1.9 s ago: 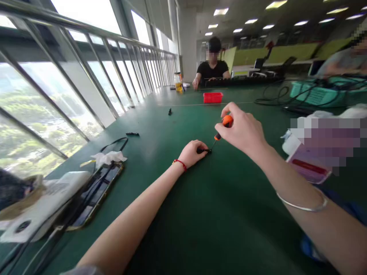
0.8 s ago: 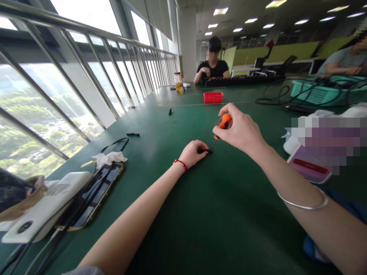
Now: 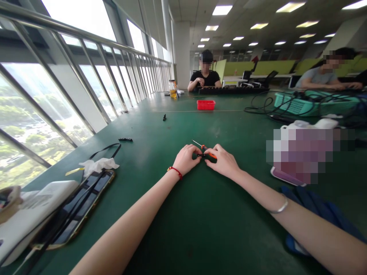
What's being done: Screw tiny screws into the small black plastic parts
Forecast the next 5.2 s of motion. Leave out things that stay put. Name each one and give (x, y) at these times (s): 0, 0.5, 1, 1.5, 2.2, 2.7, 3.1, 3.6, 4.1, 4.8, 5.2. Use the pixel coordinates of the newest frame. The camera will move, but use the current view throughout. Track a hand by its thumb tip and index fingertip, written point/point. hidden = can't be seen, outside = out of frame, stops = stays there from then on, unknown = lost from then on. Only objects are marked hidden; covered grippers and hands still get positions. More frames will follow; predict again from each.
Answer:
orange and black screwdriver: (207, 150) (208, 152) (209, 152) (212, 149) (214, 149) (213, 150) (213, 150) (213, 150) (215, 144) (220, 140) (218, 142)
small black plastic part: (199, 156) (201, 157) (202, 154) (203, 157) (142, 159) (135, 163) (136, 163) (136, 163) (161, 163) (202, 159) (202, 160)
left hand: (199, 157)/(201, 156) (204, 160)/(202, 159) (201, 154)/(200, 152) (199, 161)/(200, 160) (148, 160)/(146, 160) (135, 159)/(132, 160) (137, 161)/(134, 162) (138, 162)/(135, 164) (167, 164)/(167, 163) (204, 163)/(207, 161) (204, 162)/(207, 161)
right hand: (207, 160)/(206, 155) (208, 159)/(206, 157) (207, 159)/(207, 157) (213, 157)/(209, 155) (215, 156)/(211, 155) (214, 157)/(210, 156) (214, 157)/(210, 157) (214, 157)/(210, 157) (215, 149)/(211, 146) (219, 128)/(223, 136) (217, 131)/(219, 138)

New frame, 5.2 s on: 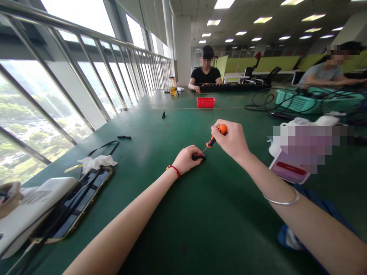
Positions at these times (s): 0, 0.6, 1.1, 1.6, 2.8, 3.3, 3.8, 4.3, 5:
orange and black screwdriver: (213, 140) (213, 140) (210, 141) (209, 142) (207, 139) (208, 143) (207, 141) (209, 142) (208, 130)
right hand: (213, 128)/(215, 136) (211, 129)/(213, 136) (205, 130)/(211, 137) (207, 131)/(209, 134) (203, 138)/(206, 127) (200, 133)/(207, 139) (203, 138)/(206, 129) (207, 132)/(209, 137) (213, 134)/(207, 136)

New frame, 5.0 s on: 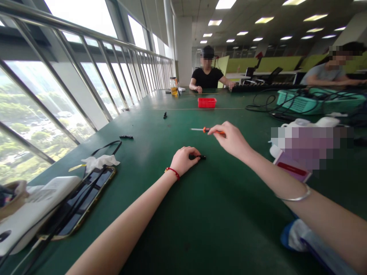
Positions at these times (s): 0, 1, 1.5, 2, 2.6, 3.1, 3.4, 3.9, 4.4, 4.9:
orange and black screwdriver: (210, 131) (203, 152) (202, 153) (203, 152) (204, 151) (207, 151) (206, 151) (206, 152) (205, 153) (228, 141)
right hand: (215, 135)/(209, 136) (204, 158)/(203, 156) (203, 157)/(202, 157) (203, 156)/(202, 156) (205, 159)/(203, 156) (208, 159)/(206, 156) (208, 157)/(205, 157) (207, 159)/(205, 158) (207, 159)/(206, 158) (228, 134)/(226, 139)

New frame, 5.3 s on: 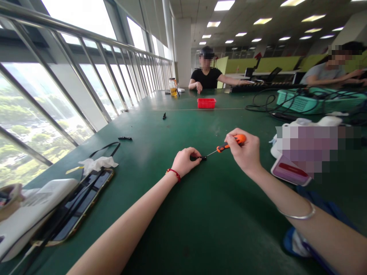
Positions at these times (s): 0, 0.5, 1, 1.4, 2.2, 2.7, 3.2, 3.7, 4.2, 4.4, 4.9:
orange and black screwdriver: (228, 145) (227, 145) (226, 146) (226, 146) (220, 146) (223, 147) (221, 148) stops
right hand: (228, 136)/(227, 145) (228, 135)/(228, 144) (227, 137)/(227, 146) (227, 138)/(226, 147) (221, 145)/(220, 140) (221, 136)/(225, 144) (219, 145)/(219, 135) (216, 142)/(219, 143) (216, 144)/(218, 138) (216, 141)/(221, 142) (219, 142)/(219, 135)

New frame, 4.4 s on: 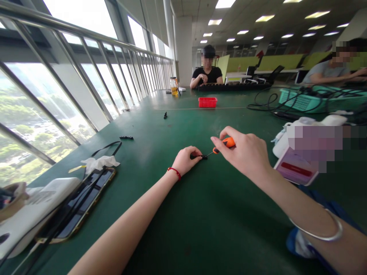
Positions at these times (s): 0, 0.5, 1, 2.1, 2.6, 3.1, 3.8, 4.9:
orange and black screwdriver: (221, 147) (221, 147) (225, 136) (207, 150) (206, 151) (207, 152) (208, 153) (209, 168)
left hand: (201, 158)/(201, 157) (199, 157)/(200, 157) (198, 157)/(199, 156) (199, 157)/(199, 156) (199, 158)/(198, 157) (200, 158)/(199, 157) (201, 159)/(200, 154) (201, 176)/(201, 175)
right hand: (217, 140)/(222, 141) (220, 141)/(221, 134) (223, 135)/(218, 137) (207, 156)/(205, 155) (207, 158)/(204, 156) (206, 157)/(204, 156) (207, 157)/(205, 156) (208, 175)/(206, 171)

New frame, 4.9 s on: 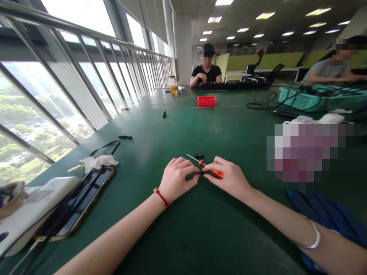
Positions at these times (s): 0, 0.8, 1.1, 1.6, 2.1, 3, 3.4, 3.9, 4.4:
orange and black screwdriver: (207, 167) (220, 151) (218, 153) (217, 154) (217, 153) (217, 153) (224, 142) (216, 137) (210, 142)
small black plastic part: (199, 156) (170, 155) (127, 161) (127, 161) (127, 163) (150, 160) (197, 155) stops
left hand: (198, 175)/(199, 174) (171, 159)/(171, 159) (130, 165)/(127, 165) (124, 161)/(122, 161) (124, 162)/(121, 162) (150, 161)/(149, 161) (196, 156)/(197, 156) stops
right hand: (206, 174)/(203, 170) (219, 155)/(216, 155) (218, 158)/(213, 157) (217, 159)/(213, 158) (217, 159)/(213, 159) (216, 160)/(212, 156) (223, 134)/(226, 140) (217, 124)/(221, 135) (209, 130)/(213, 139)

